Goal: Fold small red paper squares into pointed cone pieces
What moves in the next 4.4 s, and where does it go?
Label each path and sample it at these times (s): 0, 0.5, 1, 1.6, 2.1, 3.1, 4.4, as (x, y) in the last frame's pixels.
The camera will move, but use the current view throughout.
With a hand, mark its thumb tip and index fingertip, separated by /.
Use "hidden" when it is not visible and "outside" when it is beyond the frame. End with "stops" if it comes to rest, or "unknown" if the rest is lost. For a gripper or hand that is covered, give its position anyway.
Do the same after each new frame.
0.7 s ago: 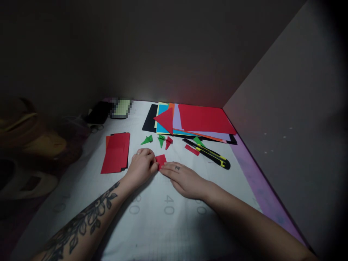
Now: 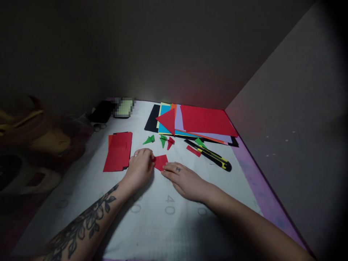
small folded red paper square: (161, 162) (162, 162) (161, 163) (160, 163) (160, 162) (161, 163) (163, 169)
left hand: (151, 162)/(153, 160) (155, 164)/(158, 163) (152, 164)/(156, 156) (149, 164)/(156, 158) (154, 163)/(155, 157) (155, 164)/(155, 165) (166, 171)/(164, 158)
right hand: (173, 180)/(161, 174) (173, 181)/(160, 174) (172, 180)/(161, 175) (173, 181)/(161, 172) (171, 181)/(160, 174) (175, 178)/(164, 168) (171, 172)/(168, 161)

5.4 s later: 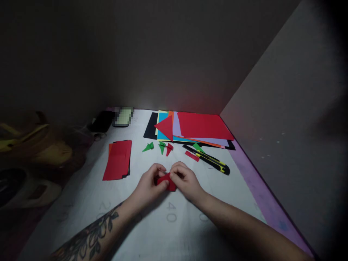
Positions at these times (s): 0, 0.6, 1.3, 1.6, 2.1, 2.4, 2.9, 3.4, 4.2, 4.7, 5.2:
small folded red paper square: (167, 181) (168, 185) (156, 172) (160, 180) (165, 182) (171, 171) (169, 179) (169, 183) (165, 178) (169, 175) (169, 176)
left hand: (168, 181)/(166, 173) (167, 179)/(166, 180) (151, 162)/(149, 165) (155, 169)/(156, 169) (161, 170)/(160, 171) (164, 174)/(164, 170) (162, 177)/(163, 175) (162, 170)/(162, 173) (159, 176)/(160, 179) (164, 178)/(164, 175) (164, 177)/(166, 178)
right hand: (171, 174)/(172, 179) (171, 179)/(171, 185) (176, 171)/(178, 174) (175, 180)/(168, 173) (172, 183)/(162, 181) (169, 172)/(168, 170) (167, 179)/(162, 173) (170, 186)/(163, 178) (174, 180)/(171, 167) (172, 175)/(174, 174) (170, 177)/(171, 177)

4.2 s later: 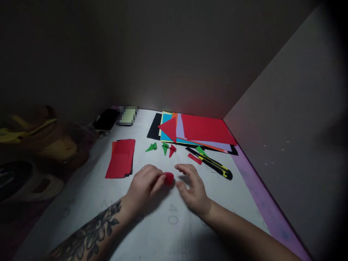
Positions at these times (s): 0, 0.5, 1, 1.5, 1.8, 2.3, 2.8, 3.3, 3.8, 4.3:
small folded red paper square: (169, 178) (173, 176) (173, 177) (173, 182) (172, 181) (167, 195) (158, 173) (169, 187) (165, 175) (173, 177)
left hand: (163, 176)/(164, 179) (167, 179)/(167, 176) (168, 178)/(170, 179) (168, 181)/(169, 186) (167, 179)/(169, 185) (169, 180)/(169, 184) (155, 160)/(153, 165) (168, 174)/(167, 181) (160, 165)/(157, 168) (167, 173)/(166, 171)
right hand: (177, 181)/(176, 168) (176, 176)/(177, 176) (174, 178)/(175, 178) (178, 173)/(179, 180) (175, 176)/(177, 181) (171, 187)/(173, 192) (172, 182)/(173, 184) (172, 182)/(171, 186) (175, 184)/(169, 173) (177, 173)/(175, 173)

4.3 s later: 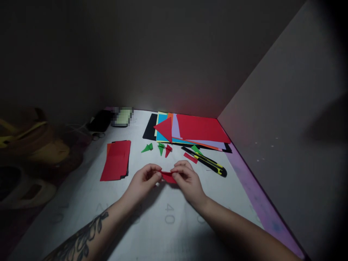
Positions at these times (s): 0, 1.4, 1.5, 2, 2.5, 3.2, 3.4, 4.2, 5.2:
small folded red paper square: (169, 177) (164, 174) stops
left hand: (163, 173)/(162, 172) (160, 188)/(169, 182) (159, 188)/(168, 183) (159, 194)/(168, 187) (158, 196)/(168, 187) (160, 195)/(168, 181) (159, 196)/(168, 182) (164, 196)/(165, 183) (163, 195)/(168, 184)
right hand: (173, 173)/(171, 173) (171, 178)/(165, 179) (171, 176)/(166, 178) (169, 172)/(168, 174) (167, 171)/(167, 172) (165, 171)/(167, 171) (164, 170)/(166, 170) stops

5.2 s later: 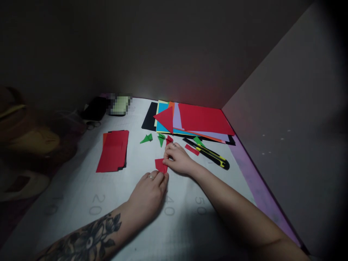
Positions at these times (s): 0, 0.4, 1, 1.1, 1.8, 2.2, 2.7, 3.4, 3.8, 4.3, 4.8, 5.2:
left hand: (163, 187)/(168, 176) (163, 188)/(167, 177) (162, 190)/(169, 177) (162, 191)/(169, 178) (167, 195)/(168, 181) (168, 196)/(168, 183) (157, 189)/(159, 188) (156, 178)/(163, 179) (158, 177)/(157, 178) (156, 169)/(155, 173) stops
right hand: (163, 161)/(166, 161) (164, 160)/(166, 161) (163, 161)/(165, 161) (163, 160)/(164, 158) (166, 158)/(174, 152) (175, 170)/(165, 171) (176, 171)/(165, 170) (174, 175)/(162, 173) (173, 181)/(162, 181) (175, 182)/(158, 181) (174, 182)/(157, 180) (173, 183)/(158, 185)

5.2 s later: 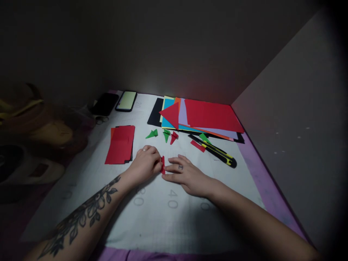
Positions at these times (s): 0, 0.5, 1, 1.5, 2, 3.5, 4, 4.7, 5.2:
left hand: (161, 163)/(161, 165) (159, 161)/(158, 164) (160, 162)/(159, 164) (159, 161)/(159, 164) (158, 161)/(158, 164) (155, 159)/(155, 158) (157, 166)/(159, 150) (149, 156)/(154, 149) (153, 157)/(156, 156)
right hand: (177, 178)/(163, 179) (177, 177)/(164, 177) (177, 176)/(162, 174) (177, 178)/(162, 176) (176, 178)/(163, 178) (174, 183)/(161, 183) (170, 191)/(167, 187) (170, 197)/(168, 189) (172, 186)/(167, 181)

